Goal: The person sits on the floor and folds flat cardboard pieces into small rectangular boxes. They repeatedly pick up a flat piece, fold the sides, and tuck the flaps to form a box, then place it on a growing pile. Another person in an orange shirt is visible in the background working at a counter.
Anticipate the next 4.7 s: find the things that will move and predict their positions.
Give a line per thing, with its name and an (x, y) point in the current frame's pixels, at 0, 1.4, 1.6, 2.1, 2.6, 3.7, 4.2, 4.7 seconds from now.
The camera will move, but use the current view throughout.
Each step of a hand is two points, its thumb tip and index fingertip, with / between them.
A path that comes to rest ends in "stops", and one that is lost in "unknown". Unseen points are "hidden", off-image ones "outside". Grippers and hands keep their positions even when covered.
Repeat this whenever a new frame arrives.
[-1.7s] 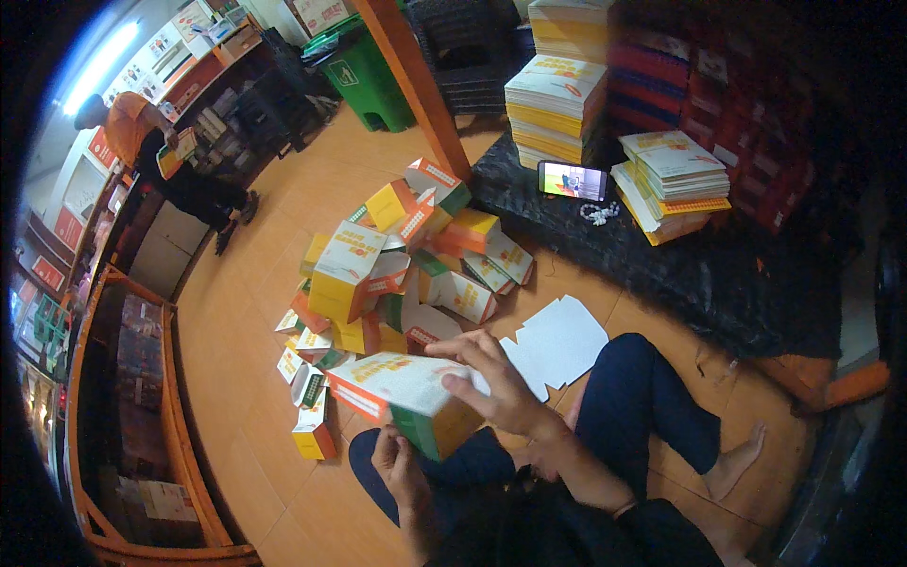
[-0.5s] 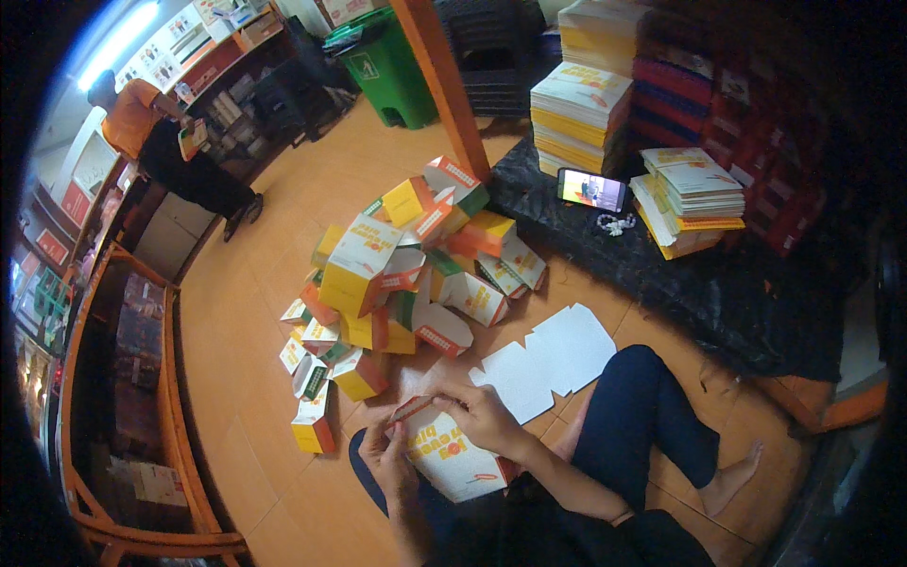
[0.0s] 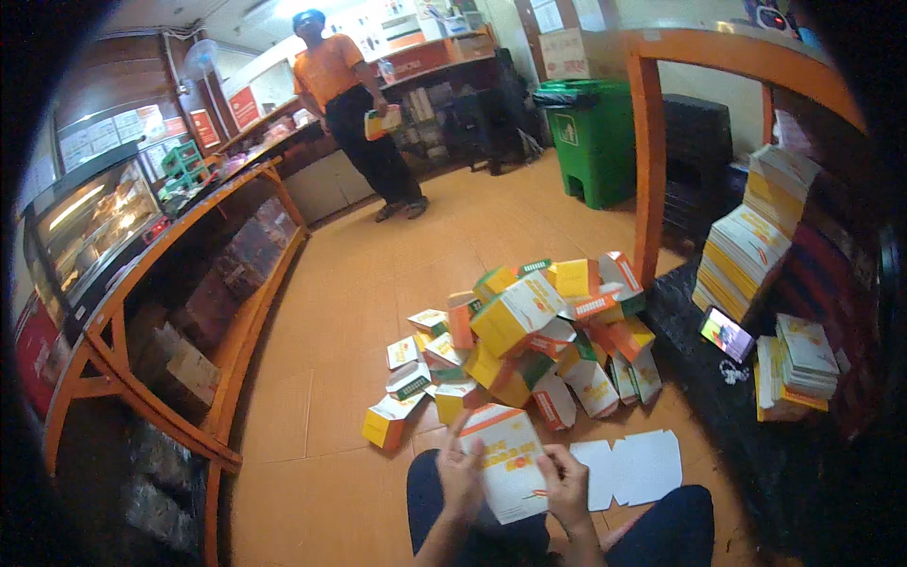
folded printed cardboard box: (507, 461) (545, 488) (563, 401) (585, 281) stops
thin stack of white cardboard blanks: (624, 471) (624, 471) (624, 471) (624, 471) (616, 468) (594, 452) (582, 475) (583, 477)
left hand: (481, 441)/(474, 423) (501, 463)/(517, 453) (487, 438)/(503, 420) (521, 459)/(528, 454) (567, 476)/(564, 470) (540, 461)/(531, 445) (533, 471)/(520, 460) (536, 470)/(527, 468)
right hand: (539, 459)/(538, 456) (550, 479)/(559, 450) (596, 384)/(598, 367) (599, 418)/(608, 407) (651, 458)/(687, 443) (649, 453)/(659, 442) (644, 468)/(656, 460) (651, 469)/(659, 466)

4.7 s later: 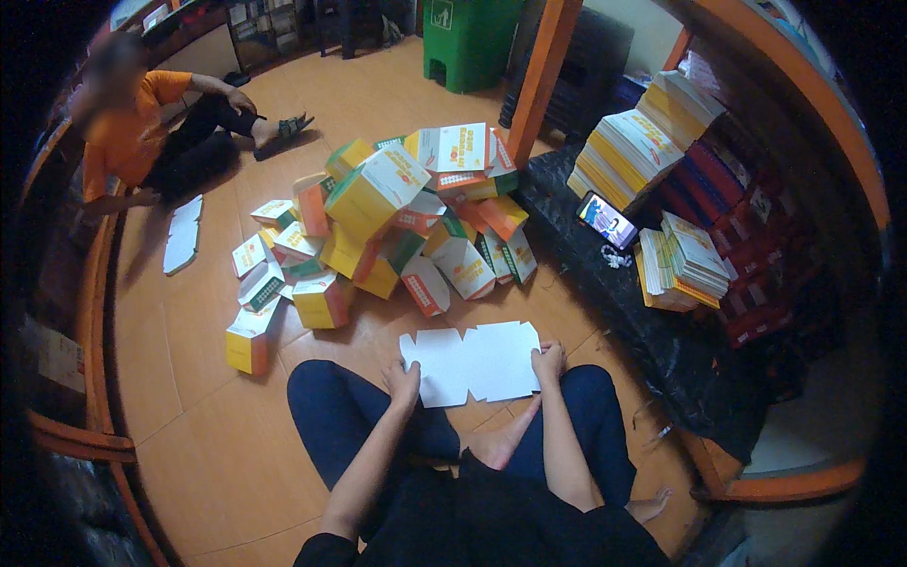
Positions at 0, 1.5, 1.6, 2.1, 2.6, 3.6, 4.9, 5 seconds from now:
single white cardboard box blank: hidden (473, 341) (476, 354) (517, 467) (522, 488) (527, 495) (504, 469) (499, 469)
left hand: (416, 363)/(405, 362) (410, 346)/(399, 341) (409, 351)/(400, 343) (489, 431)/(488, 425) (485, 430)/(481, 439) (481, 458)/(485, 459) (486, 447)/(486, 451) (485, 451)/(487, 454)
right hand: (535, 350)/(541, 347) (538, 339)/(538, 325) (549, 346)/(554, 327) (541, 370)/(548, 355) (500, 412)/(498, 439) (521, 460)/(521, 451) (572, 449)/(564, 460) (586, 431)/(579, 442)

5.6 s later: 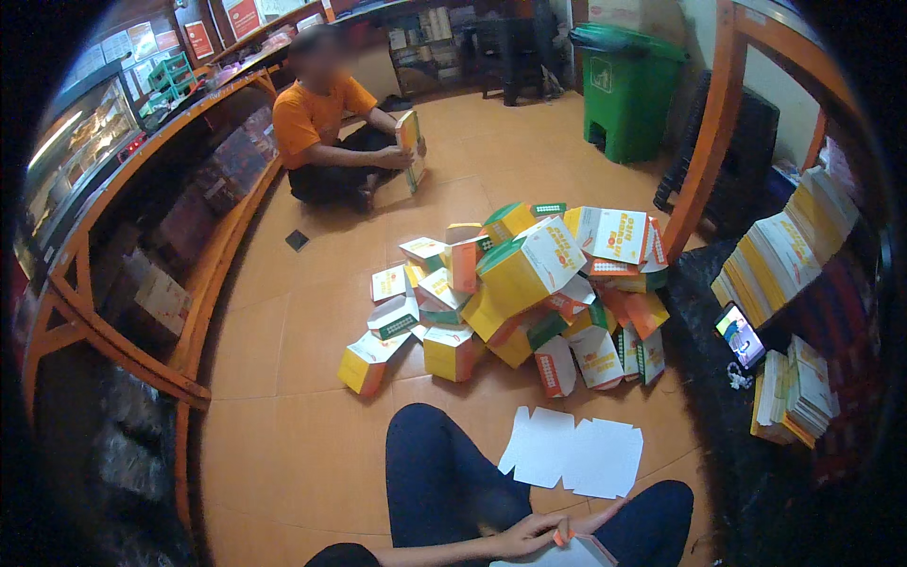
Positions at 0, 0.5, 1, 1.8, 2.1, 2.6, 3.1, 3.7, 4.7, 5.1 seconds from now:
single white cardboard box blank: (564, 556) (619, 533) (693, 528) (631, 522) (622, 518) (626, 513) (613, 522) (601, 532) (575, 549) (563, 556)
left hand: (562, 536)/(560, 539) (553, 514)/(553, 516) (598, 542)/(613, 524) (620, 524)/(626, 506) (616, 509)/(620, 506) (593, 527)/(614, 483) (592, 527)/(603, 508) (587, 534)/(599, 517) (567, 524)/(568, 535) (554, 540)/(563, 544)
right hand: outside (703, 557)/(693, 563) (705, 522)/(709, 524) (642, 521)/(645, 507) (635, 521)/(641, 510) (604, 518)/(611, 505) (614, 515)/(632, 488) (587, 550)/(589, 538) (590, 549)/(602, 532) outside

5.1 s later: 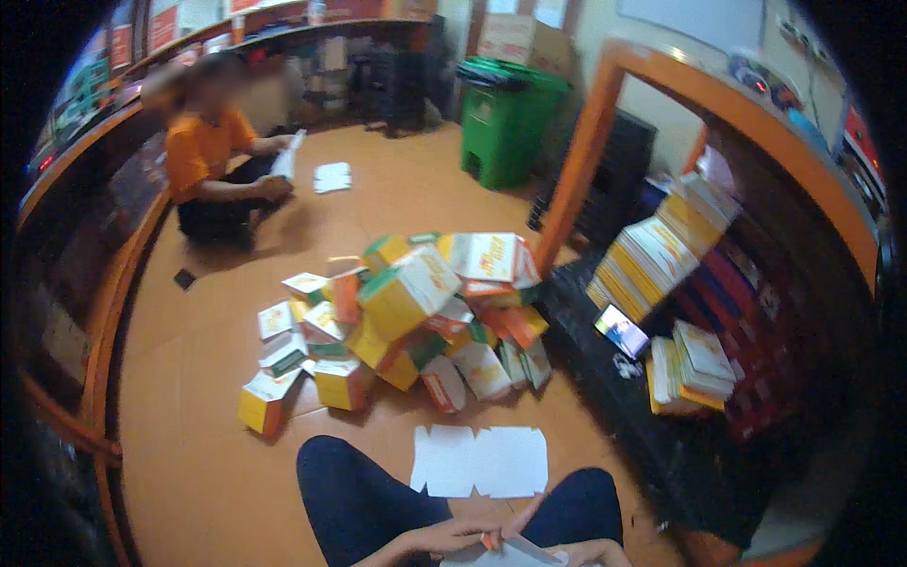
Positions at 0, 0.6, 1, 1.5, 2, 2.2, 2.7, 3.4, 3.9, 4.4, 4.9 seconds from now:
single white cardboard box blank: (503, 554) outside outside outside outside outside (517, 541) (516, 559) (503, 557) (495, 563) (487, 565)
left hand: (488, 542)/(499, 543) (497, 500)/(513, 487) (598, 433)/(594, 397) outside (601, 486)/(614, 419) (599, 501)/(610, 447) (438, 460)/(432, 446) (619, 398)/(620, 369) (340, 283)/(339, 253) (353, 349)/(371, 331) (511, 550)/(494, 553)
right hand: outside/(531, 564) outside/(526, 565) (521, 563)/(532, 564) (522, 561)/(532, 564) (523, 562)/(534, 563) (525, 564)/(535, 566) (549, 555)/(559, 560) (535, 561)/(544, 553) (532, 559)/(544, 554) (518, 557)/(528, 549) outside/(519, 560)

